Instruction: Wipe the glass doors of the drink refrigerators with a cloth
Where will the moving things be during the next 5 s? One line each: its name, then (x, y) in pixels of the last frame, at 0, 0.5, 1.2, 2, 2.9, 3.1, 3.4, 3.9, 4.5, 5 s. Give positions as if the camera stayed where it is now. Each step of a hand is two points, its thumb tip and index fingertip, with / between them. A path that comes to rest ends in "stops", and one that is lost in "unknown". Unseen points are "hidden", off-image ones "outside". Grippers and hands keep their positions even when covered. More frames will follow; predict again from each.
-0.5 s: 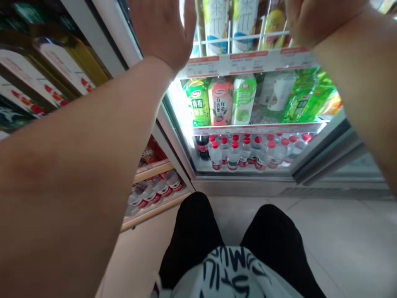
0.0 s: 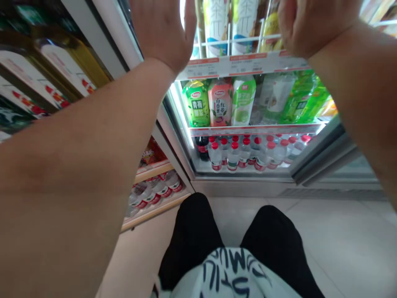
small brownish cloth: hidden hidden hidden outside (272, 41) (252, 19) (265, 68) (269, 64) (260, 2) (246, 42)
left hand: outside outside outside (227, 1)/outside (249, 72)/(281, 34) (237, 64)/(262, 24) (240, 88)/(269, 62) (250, 87)/(274, 65) (245, 66)/(268, 23) (233, 81)/(257, 49)

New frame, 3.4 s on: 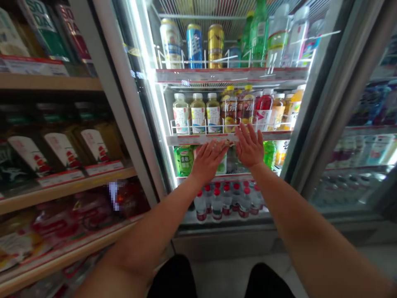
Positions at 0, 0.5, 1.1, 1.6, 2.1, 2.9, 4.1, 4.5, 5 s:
small brownish cloth: (226, 145) (228, 143) (217, 121) (213, 134) (214, 152) (185, 152) (221, 122) (222, 126) (214, 127)
left hand: (214, 154)/(227, 143) (220, 154)/(230, 144) (215, 143)/(222, 128) (209, 150)/(219, 138) (198, 159)/(213, 150) (175, 162)/(187, 151) (214, 144)/(228, 130) (217, 145)/(229, 133) (209, 145)/(221, 133)

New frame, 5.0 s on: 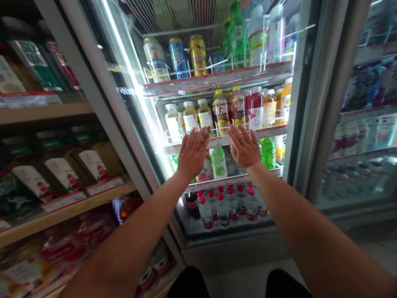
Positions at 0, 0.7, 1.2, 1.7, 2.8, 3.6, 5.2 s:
small brownish cloth: (206, 132) (204, 140) (192, 126) (189, 129) (218, 100) outside hidden
left hand: (204, 151)/(213, 137) (195, 154)/(207, 145) (192, 146)/(200, 133) (193, 147)/(200, 133) (221, 122)/(228, 101) (180, 29)/outside unknown
right hand: (232, 144)/(226, 130) (232, 144)/(227, 130) (232, 144)/(227, 130) (233, 144)/(227, 131) (232, 144)/(226, 132) (236, 80)/(239, 58) (249, 16)/outside

